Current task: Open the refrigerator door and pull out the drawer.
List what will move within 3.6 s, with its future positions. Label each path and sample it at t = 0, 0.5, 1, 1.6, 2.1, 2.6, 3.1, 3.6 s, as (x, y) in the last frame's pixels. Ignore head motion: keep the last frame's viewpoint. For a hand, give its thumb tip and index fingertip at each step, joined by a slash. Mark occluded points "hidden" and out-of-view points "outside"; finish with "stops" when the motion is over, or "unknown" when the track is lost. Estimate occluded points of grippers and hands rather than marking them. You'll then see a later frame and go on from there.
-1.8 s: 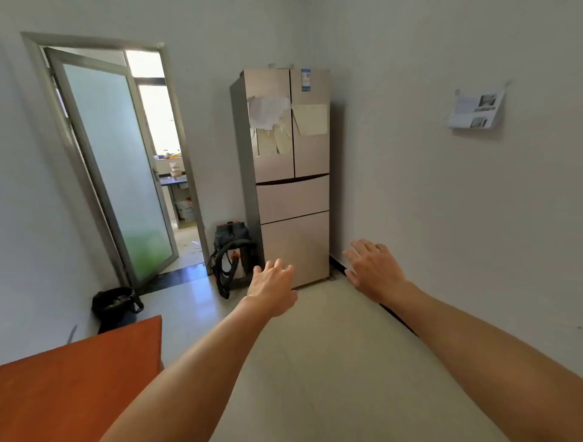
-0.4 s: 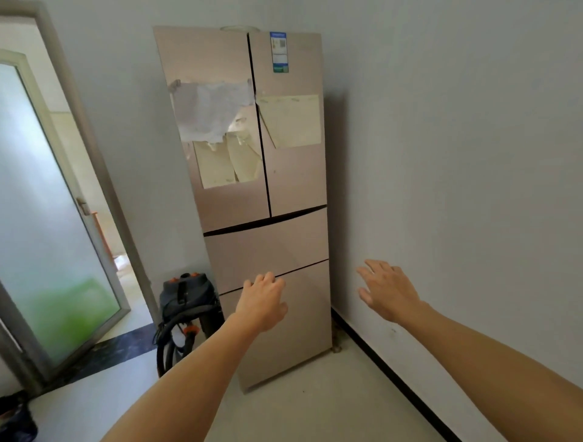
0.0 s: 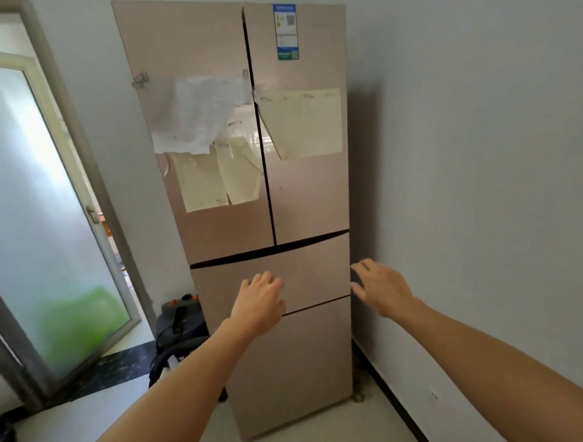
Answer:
right refrigerator door with blue label: (301, 128) (301, 128) (290, 159) (299, 153) (342, 151) (379, 135) (367, 134) (384, 132)
left hand: (283, 297)/(283, 282) (272, 241)/(272, 235) (274, 214)/(279, 200) (288, 220)/(292, 208) (327, 223)/(332, 207) (321, 206)/(316, 200) (349, 209)/(348, 213) (364, 208)/(360, 210)
right hand: (352, 281)/(355, 269) (310, 241)/(315, 237) (313, 230)/(309, 240) (318, 232)/(311, 240) (354, 236)/(347, 244) (382, 215)/(382, 206) (373, 217)/(380, 216) (388, 214)/(393, 213)

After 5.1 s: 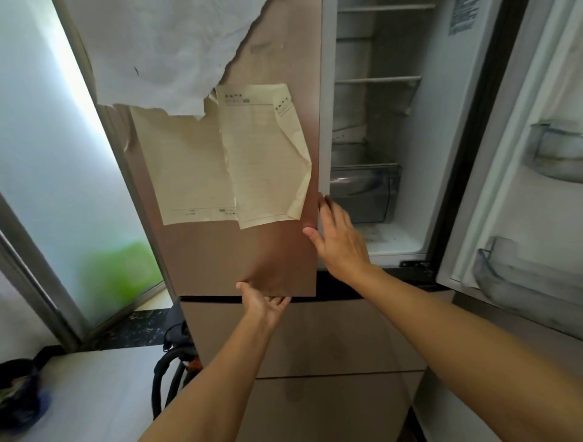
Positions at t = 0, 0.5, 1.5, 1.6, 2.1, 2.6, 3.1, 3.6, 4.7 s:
left refrigerator door with torn papers: (219, 146) (219, 163) (9, 137) (9, 140) (6, 144) stops
clear refrigerator drawer: (363, 193) (363, 193) (363, 193) (363, 193) (363, 193) (363, 193) (314, 192) (313, 207) (331, 251)
left hand: (241, 280)/(263, 285) (214, 319)/(234, 320) outside outside outside (244, 221)/(243, 210) (267, 188)/(267, 174) (258, 199)/(263, 182) (251, 322)/(247, 303)
right hand: (305, 224)/(321, 192) (302, 298)/(300, 248) (154, 326)/(163, 308) (129, 334)/(146, 315) (133, 324)/(150, 285) (310, 207)/(313, 191) (337, 186)/(338, 168) (350, 198)/(351, 184) (322, 281)/(310, 258)

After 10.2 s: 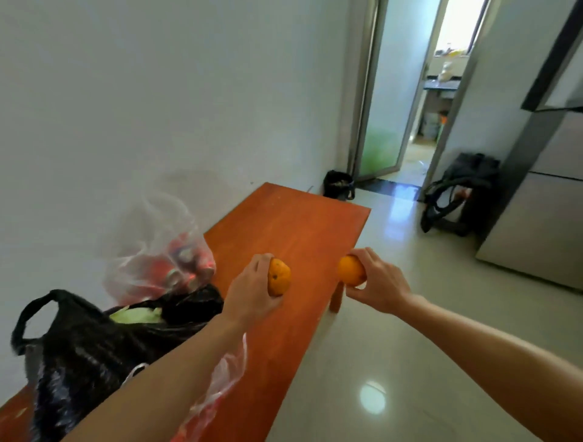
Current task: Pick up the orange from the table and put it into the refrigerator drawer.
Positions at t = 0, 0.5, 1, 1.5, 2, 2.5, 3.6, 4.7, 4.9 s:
orange: (277, 277) (483, 228) (548, 178) outside outside outside outside outside outside
orange: (353, 270) (568, 235) outside outside outside outside outside outside outside
left hand: (284, 295)/(274, 259) (480, 246)/(478, 214) (548, 190)/(553, 166) outside outside outside outside outside outside
right hand: (344, 290)/(348, 255) (552, 254)/(567, 222) outside outside outside outside outside outside outside

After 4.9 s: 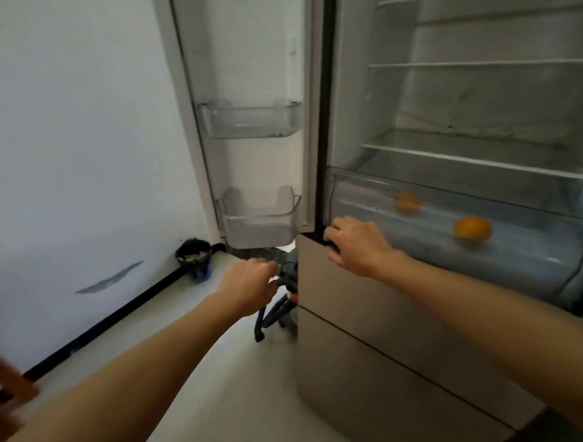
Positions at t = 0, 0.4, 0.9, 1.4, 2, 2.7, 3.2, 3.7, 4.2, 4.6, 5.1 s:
left hand: (277, 276)/(272, 271) (53, 407)/(47, 401) outside outside unknown
right hand: (325, 244)/(327, 237) (126, 344)/(131, 328) outside outside outside outside outside unknown

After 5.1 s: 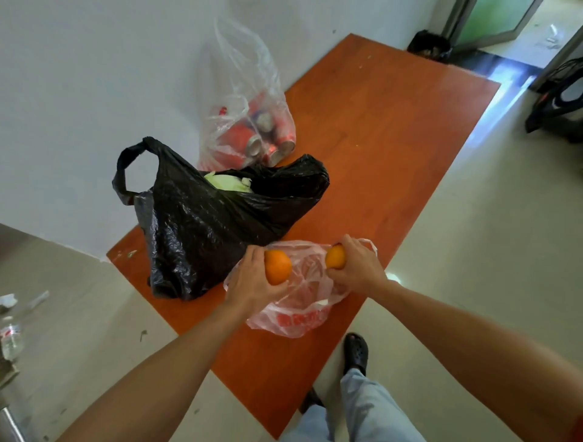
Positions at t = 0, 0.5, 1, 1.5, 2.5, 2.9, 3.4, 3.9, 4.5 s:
orange: (277, 266) (431, 168) outside outside outside outside outside outside outside
orange: (336, 258) (524, 171) outside outside outside outside outside outside outside
left hand: (298, 281)/(271, 252) (437, 190)/(439, 140) outside outside outside outside outside outside outside
right hand: (324, 270)/(334, 247) (506, 186)/(518, 154) outside outside outside outside outside outside outside

